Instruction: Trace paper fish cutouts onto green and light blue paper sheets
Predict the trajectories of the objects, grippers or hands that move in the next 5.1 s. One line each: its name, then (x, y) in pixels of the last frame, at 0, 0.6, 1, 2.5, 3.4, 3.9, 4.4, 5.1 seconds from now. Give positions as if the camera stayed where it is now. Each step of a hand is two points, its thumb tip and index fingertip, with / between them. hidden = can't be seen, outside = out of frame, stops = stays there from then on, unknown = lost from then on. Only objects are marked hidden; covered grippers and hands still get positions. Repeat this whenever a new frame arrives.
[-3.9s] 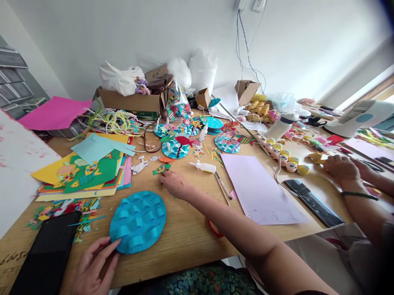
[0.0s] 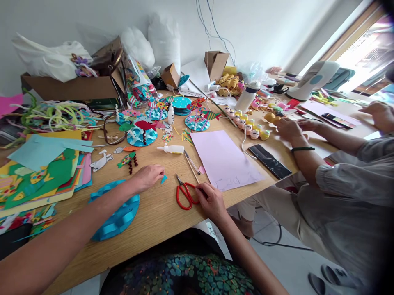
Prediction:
small blue paper scrap: (164, 179) (165, 177) (165, 177) (164, 178) (138, 173) hidden hidden hidden
left hand: (161, 175)/(161, 178) (163, 179)/(165, 178) (164, 179)/(164, 180) (161, 180)/(163, 180) (137, 169)/(138, 172) (23, 213)/(22, 221) (35, 209)/(26, 220) (24, 209)/(29, 213)

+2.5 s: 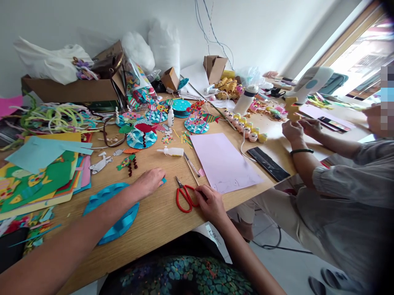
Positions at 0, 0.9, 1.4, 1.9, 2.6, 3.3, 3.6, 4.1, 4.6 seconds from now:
small blue paper scrap: (164, 180) (139, 176) hidden hidden hidden hidden hidden hidden hidden
left hand: (161, 182)/(163, 182) (137, 171)/(138, 174) (20, 217)/(20, 225) (33, 212)/(23, 223) (22, 212)/(26, 216) outside unknown

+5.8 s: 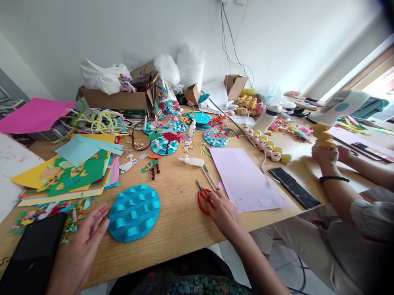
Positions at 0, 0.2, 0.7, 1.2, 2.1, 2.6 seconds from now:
blue woven paper disc: (134, 213) (135, 213) (145, 213) (154, 211) (155, 212) (157, 213)
left hand: (110, 218)/(108, 208) (111, 216)/(109, 206) (121, 216)/(120, 207) unknown
right hand: (209, 201)/(205, 201) (183, 210)/(177, 202) (171, 213)/(164, 202) (187, 205)/(180, 200) (182, 210)/(174, 200) (183, 207)/(183, 201)

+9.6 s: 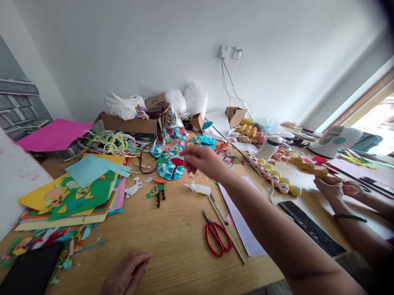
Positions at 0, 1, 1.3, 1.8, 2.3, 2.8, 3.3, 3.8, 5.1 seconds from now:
left hand: (145, 267)/(151, 259) (73, 189)/(74, 179) (85, 177)/(85, 172) (79, 203)/(87, 193) (71, 210)/(79, 200) (53, 215)/(62, 200) (49, 201)/(54, 194) (58, 199)/(56, 195) (119, 173)/(131, 167)
right hand: (187, 158)/(180, 158) (146, 240)/(143, 246) (149, 239)/(147, 248) (150, 236)/(148, 244) (171, 234)/(169, 242) (163, 236)/(160, 241) (131, 244)/(134, 251) (133, 244)/(132, 251) (135, 243)/(134, 248)

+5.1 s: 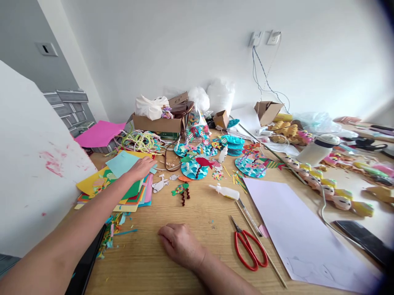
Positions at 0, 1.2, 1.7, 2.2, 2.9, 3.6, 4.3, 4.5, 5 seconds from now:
left hand: (147, 169)/(157, 164) (134, 169)/(139, 166) (136, 169)/(135, 167) (147, 169)/(147, 167) (147, 170)/(146, 168) (145, 170)/(152, 166) (105, 191)/(106, 185) (93, 203)/(95, 194) (94, 204)/(96, 195)
right hand: (163, 237)/(162, 242) (163, 237)/(163, 243) (163, 237)/(164, 243) (163, 236)/(164, 242) (163, 236)/(163, 242) (163, 235)/(162, 241) (156, 219)/(150, 216) (146, 202)/(142, 199) (139, 196)/(136, 192)

